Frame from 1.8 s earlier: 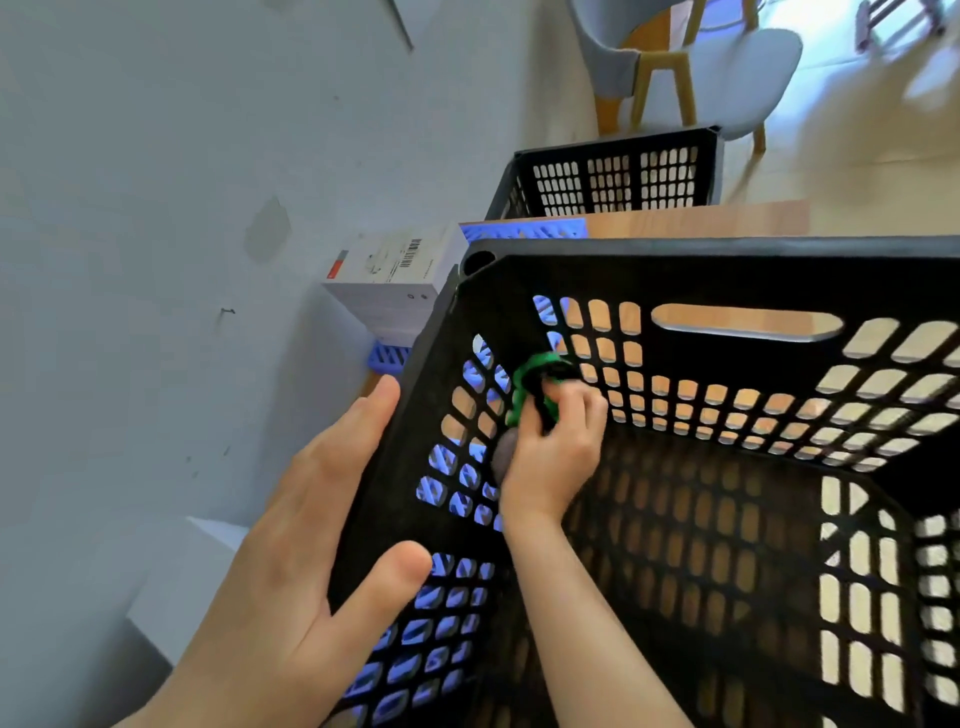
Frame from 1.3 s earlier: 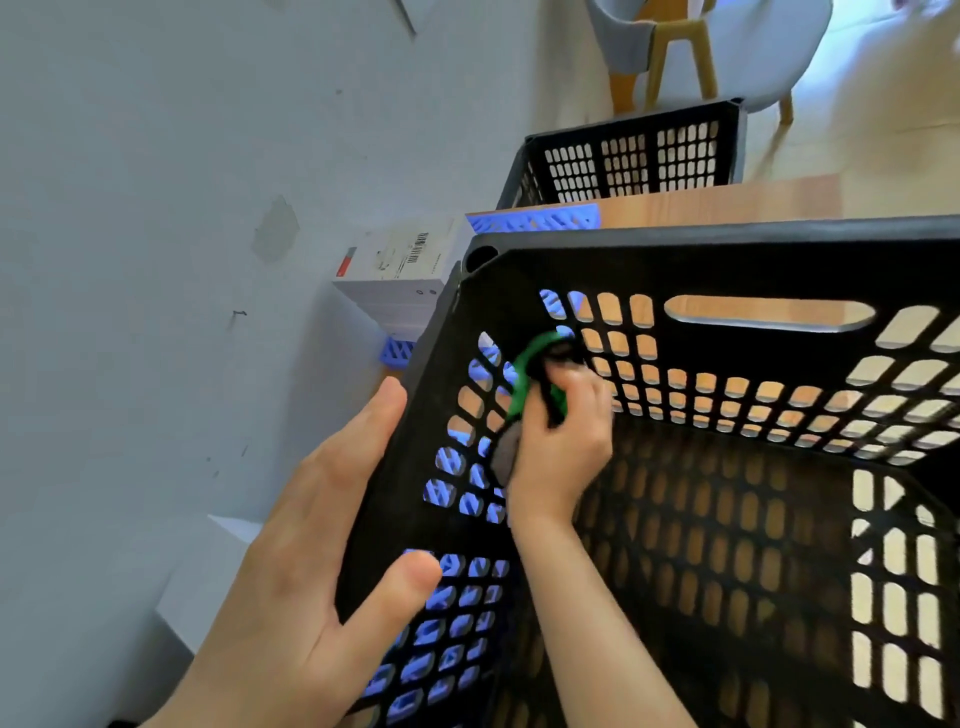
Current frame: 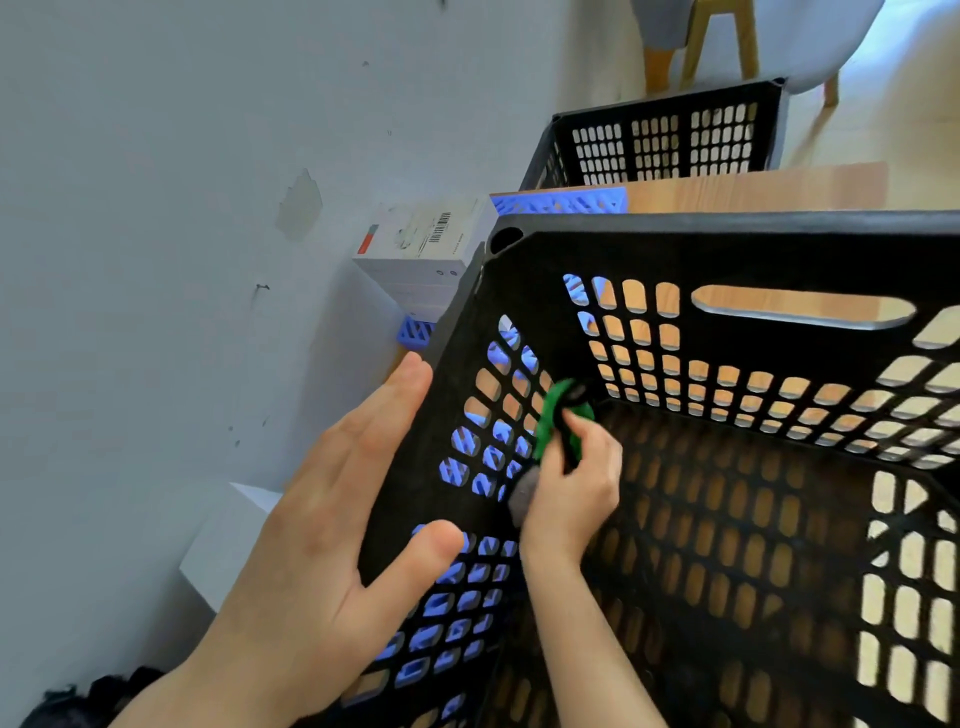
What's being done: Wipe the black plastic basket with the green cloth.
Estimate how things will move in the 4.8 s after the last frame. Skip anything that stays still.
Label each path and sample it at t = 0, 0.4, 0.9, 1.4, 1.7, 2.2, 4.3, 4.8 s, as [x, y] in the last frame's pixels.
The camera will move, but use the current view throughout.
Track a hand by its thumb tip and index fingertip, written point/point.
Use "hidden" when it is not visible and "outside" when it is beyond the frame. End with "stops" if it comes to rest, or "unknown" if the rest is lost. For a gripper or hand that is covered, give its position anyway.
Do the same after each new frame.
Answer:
green and grey cloth: [552, 423] [472, 396] [557, 462] [506, 416] [454, 411] [546, 482] hidden [518, 275]
left hand: [449, 517]/[428, 362] [455, 513]/[427, 359] [453, 513]/[434, 359] [454, 508]/[432, 356] [455, 496]/[432, 361] [453, 511]/[430, 360] unknown
right hand: [556, 439]/[562, 417] [483, 402]/[491, 378] [569, 473]/[574, 456] [496, 427]/[506, 396] [451, 447]/[457, 419] [551, 482]/[558, 470] unknown

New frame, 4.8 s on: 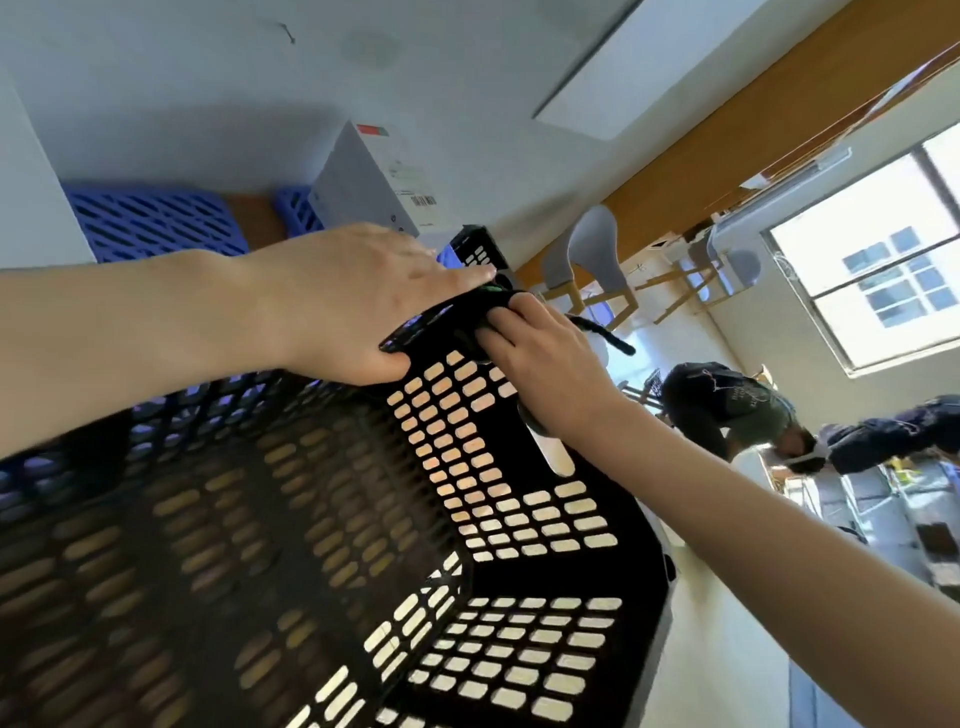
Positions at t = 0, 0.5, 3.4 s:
green and grey cloth: [495, 308] [577, 496] [479, 427]
left hand: [411, 368]/[479, 273] [411, 361]/[425, 307] [380, 358]/[440, 293]
right hand: [502, 348]/[486, 336] [598, 519]/[578, 508] [516, 440]/[495, 429]

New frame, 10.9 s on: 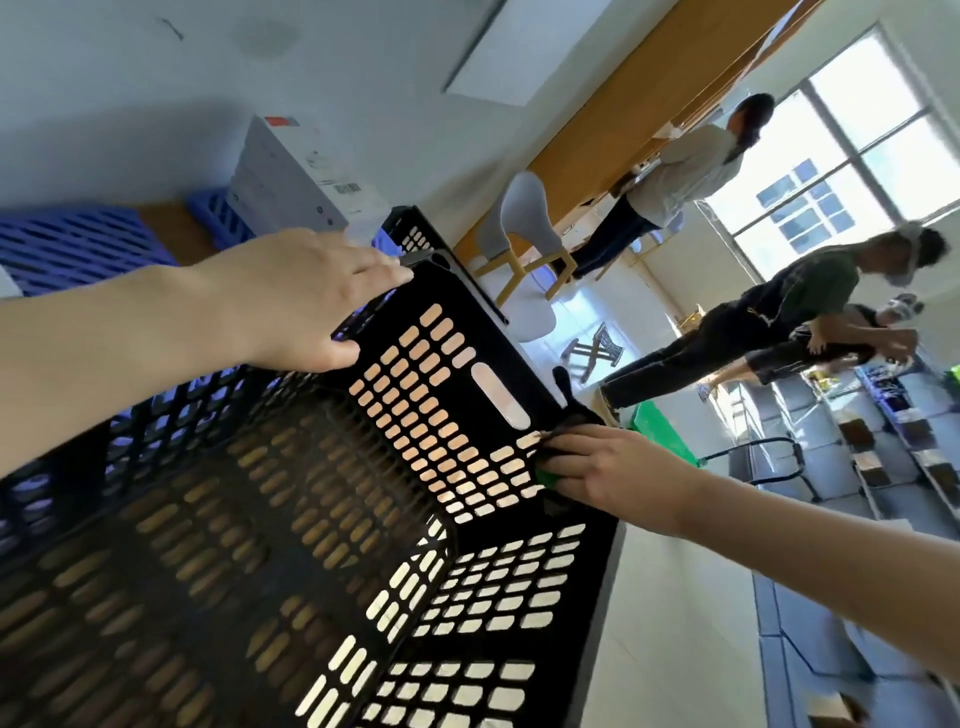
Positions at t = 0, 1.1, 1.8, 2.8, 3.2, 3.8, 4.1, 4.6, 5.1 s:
green and grey cloth: [561, 447] [540, 477] [336, 475] outside outside outside outside outside outside
left hand: [364, 345]/[416, 268] [288, 645]/[280, 540] outside unknown
right hand: [569, 497]/[567, 503] [539, 487]/[534, 453] [343, 473]/[284, 473] outside outside outside outside outside outside

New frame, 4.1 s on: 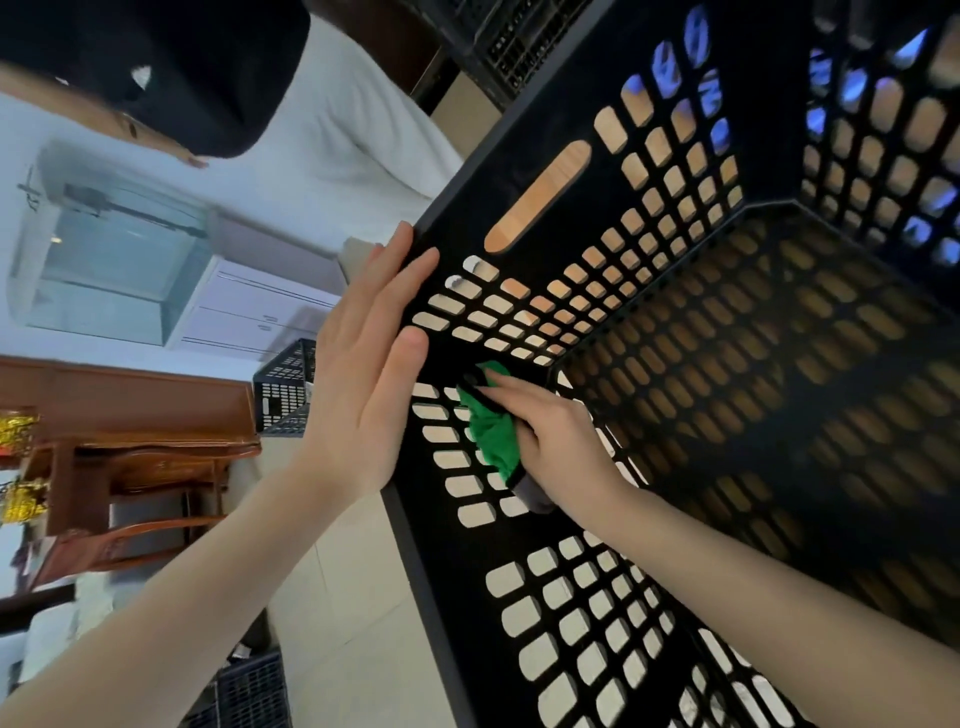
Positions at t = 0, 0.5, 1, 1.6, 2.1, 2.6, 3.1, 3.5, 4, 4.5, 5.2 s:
green and grey cloth: [494, 429] [542, 440] [437, 443] [544, 451] [519, 469] [515, 497] [610, 514] [436, 575] [599, 518] [525, 531] [440, 520]
right hand: [512, 422]/[480, 383] [559, 420]/[549, 385] [456, 466]/[435, 422] [561, 451]/[544, 412] [545, 498]/[512, 466] [539, 520]/[505, 471] [618, 534]/[593, 496] [490, 584]/[439, 559] [608, 525]/[585, 493] [558, 556]/[512, 530] [489, 536]/[445, 503]

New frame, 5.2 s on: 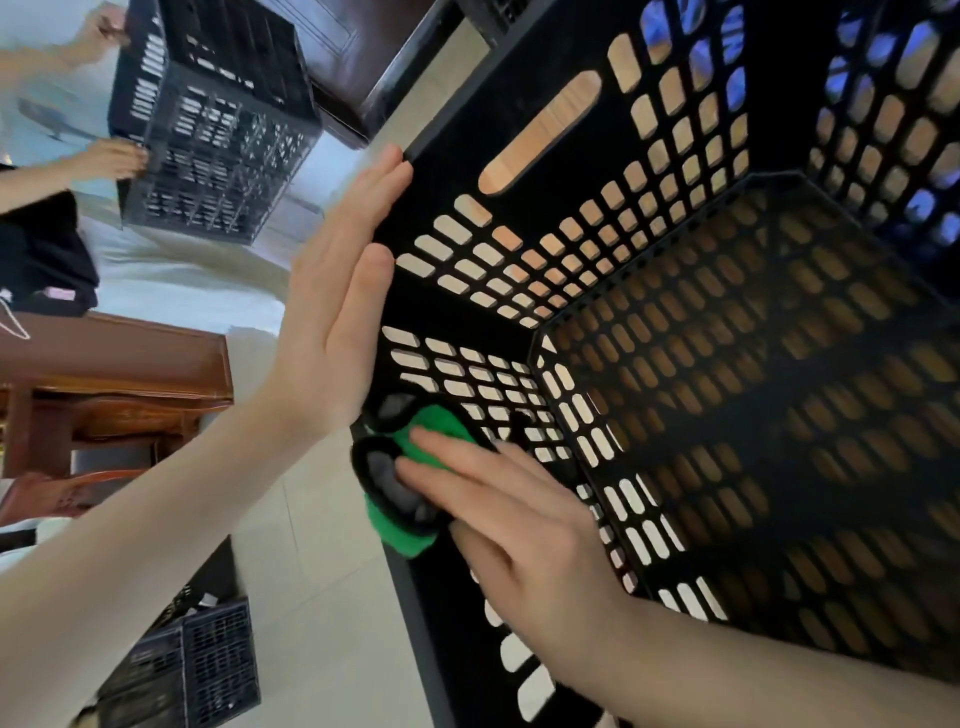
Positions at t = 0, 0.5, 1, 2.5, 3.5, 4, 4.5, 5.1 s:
green and grey cloth: [411, 468] [404, 402] [406, 344] [486, 626] [501, 645] [584, 685] [651, 620] [586, 605]
left hand: [377, 244]/[400, 179] [379, 239]/[394, 166] [375, 227]/[392, 152] [377, 373]/[355, 292] [390, 508]/[361, 403] [399, 493]/[361, 394] [402, 481]/[367, 382] [394, 488]/[362, 388]
right hand: [461, 487]/[417, 451] [449, 423]/[412, 397] [441, 345]/[409, 304] [516, 614]/[450, 562] [554, 658]/[472, 593] [680, 695]/[542, 718] [714, 652]/[620, 586] [656, 631]/[561, 562]

